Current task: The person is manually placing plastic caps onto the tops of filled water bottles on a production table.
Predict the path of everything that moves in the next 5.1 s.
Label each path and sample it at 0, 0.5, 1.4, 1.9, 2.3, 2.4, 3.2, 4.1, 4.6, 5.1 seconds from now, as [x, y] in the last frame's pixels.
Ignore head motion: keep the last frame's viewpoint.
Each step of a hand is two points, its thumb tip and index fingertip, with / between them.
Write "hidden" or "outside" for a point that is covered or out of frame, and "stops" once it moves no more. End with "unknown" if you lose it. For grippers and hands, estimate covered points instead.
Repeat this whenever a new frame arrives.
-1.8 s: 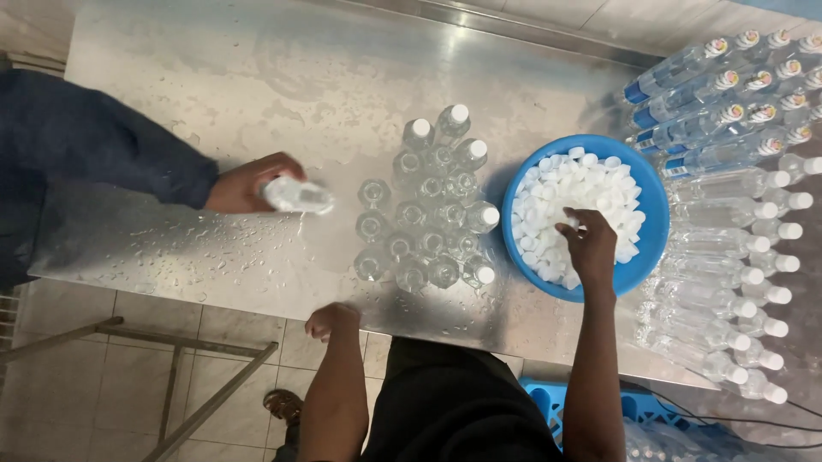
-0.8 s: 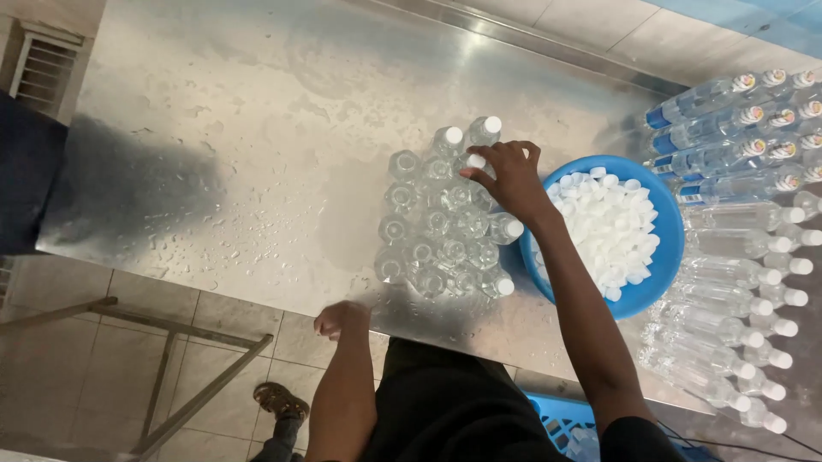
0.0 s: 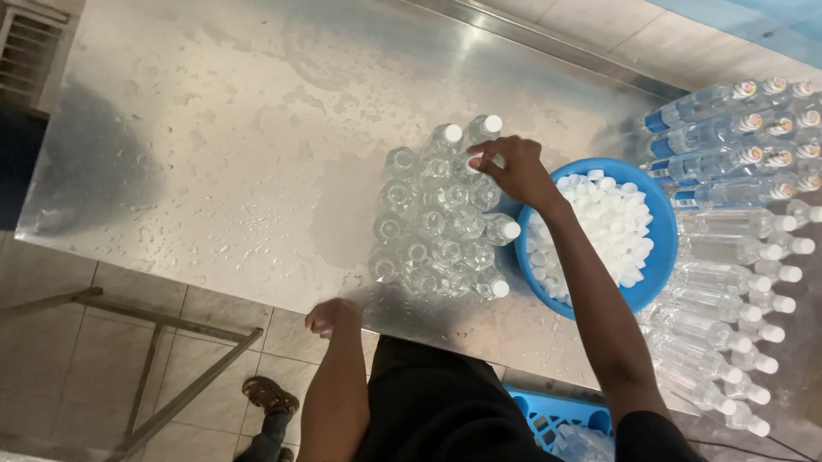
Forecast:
white bottle cap: hidden hidden hidden hidden hidden hidden [571, 197] [437, 164] [435, 169] [431, 169]
right hand: [487, 168]/[481, 157] [538, 239]/[538, 227] [495, 189]/[498, 178] [490, 188]/[482, 182] [491, 194]/[483, 182] [519, 189]/[511, 185] [565, 200]/[573, 190] [434, 166]/[430, 159] [430, 168]/[427, 163] [428, 164]/[430, 153]

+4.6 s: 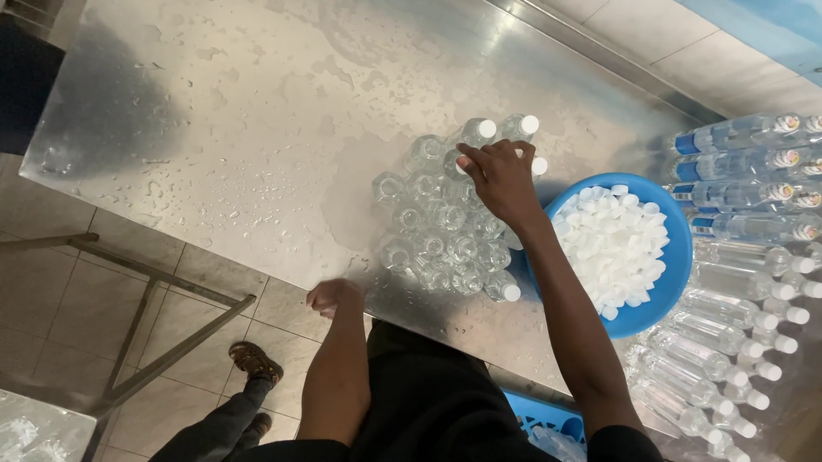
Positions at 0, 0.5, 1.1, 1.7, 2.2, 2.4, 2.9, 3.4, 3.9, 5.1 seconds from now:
white bottle cap: hidden hidden hidden hidden [571, 225] [492, 221] [490, 221] [491, 225] [490, 213] [492, 221]
right hand: [458, 160]/[455, 154] [458, 157]/[460, 145] [457, 145]/[454, 141] [574, 233]/[578, 222] [562, 234]/[578, 217] [510, 225]/[522, 210] [497, 218]/[503, 204] [489, 214]/[491, 200] [486, 220]/[484, 209] [498, 198]/[496, 190]

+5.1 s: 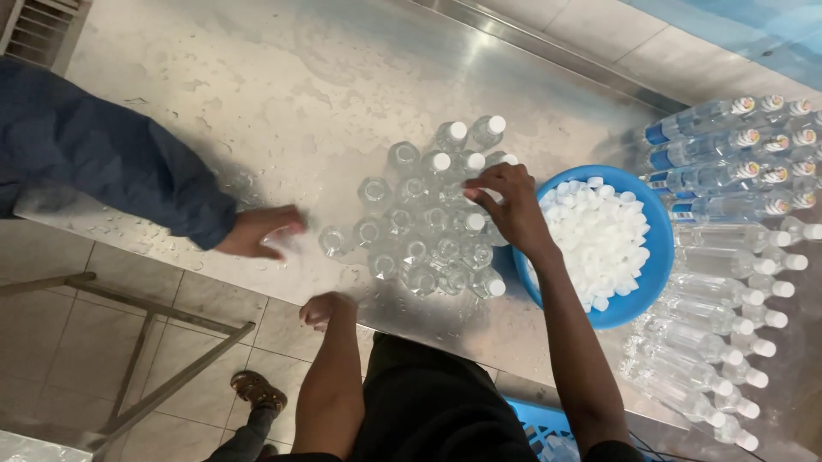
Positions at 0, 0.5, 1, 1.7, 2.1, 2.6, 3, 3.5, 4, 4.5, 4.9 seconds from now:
white bottle cap: hidden hidden hidden [576, 195] [399, 153] [401, 148] [397, 147] [405, 144] stops
white bottle cap: hidden hidden hidden hidden hidden hidden hidden hidden hidden [568, 219] [421, 183]
right hand: [476, 194]/[474, 187] [462, 176]/[461, 163] [529, 196]/[539, 178] [567, 197]/[573, 182] [398, 155]/[394, 142] [403, 144]/[394, 137] [394, 149]/[392, 143] [401, 151]/[397, 135] [571, 221]/[573, 207] [534, 231]/[539, 214] [418, 189]/[419, 168]

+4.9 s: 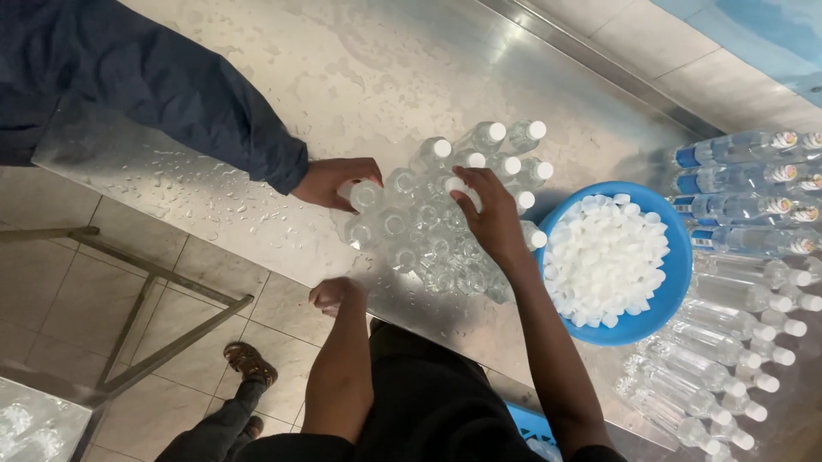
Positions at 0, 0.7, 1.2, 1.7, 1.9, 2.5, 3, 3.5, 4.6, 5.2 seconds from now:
white bottle cap: hidden hidden hidden hidden [579, 237] [465, 215] stops
white bottle cap: hidden hidden hidden hidden hidden hidden hidden [582, 240] [507, 259] [504, 259]
right hand: [452, 194]/[455, 172] [439, 179]/[442, 171] [443, 180]/[447, 164] [545, 245]/[546, 228] [543, 251]/[541, 235] [460, 233]/[455, 218] [472, 218]/[460, 208] [534, 259]/[524, 248] [498, 272]/[492, 261] [507, 267]/[503, 256]

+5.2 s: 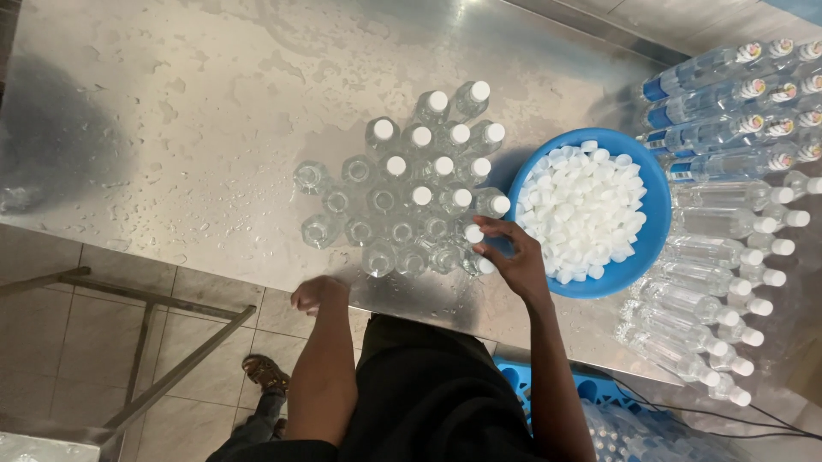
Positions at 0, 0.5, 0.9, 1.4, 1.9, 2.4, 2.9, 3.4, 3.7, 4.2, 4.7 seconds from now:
white bottle cap: hidden hidden hidden hidden [473, 231] [437, 229] stops
white bottle cap: hidden hidden hidden hidden hidden hidden hidden hidden [553, 217] [384, 201] [386, 195]
left hand: [291, 299]/[300, 300] [292, 295]/[302, 297] [289, 298]/[302, 295] [294, 295]/[307, 290] [297, 297]/[313, 289] [301, 297]/[317, 291] [302, 299]/[319, 297] [295, 287]/[312, 290] [293, 295]/[309, 299] stops
right hand: [473, 242]/[469, 232] [472, 228]/[468, 219] [472, 227]/[468, 216] [539, 221]/[549, 212] [475, 226]/[474, 214] [444, 219]/[446, 209] [457, 208]/[464, 200] [538, 212]/[548, 209] [546, 213]/[559, 212] [376, 215]/[373, 194] [377, 199]/[374, 194]

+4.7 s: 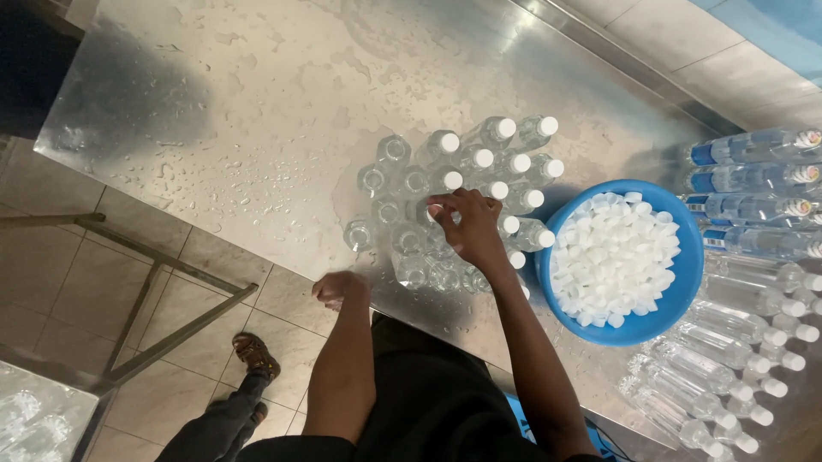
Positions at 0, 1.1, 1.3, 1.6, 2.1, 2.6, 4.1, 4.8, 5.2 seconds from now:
white bottle cap: hidden [614, 217] [518, 189] [423, 183] [420, 179] [427, 185] hidden hidden hidden
right hand: [432, 212]/[428, 207] [557, 238]/[562, 221] [496, 209]/[504, 184] [415, 191]/[419, 172] [416, 180]/[413, 174] [423, 182]/[423, 173] [388, 156]/[388, 135] [392, 140]/[384, 139] [392, 141]/[390, 135]

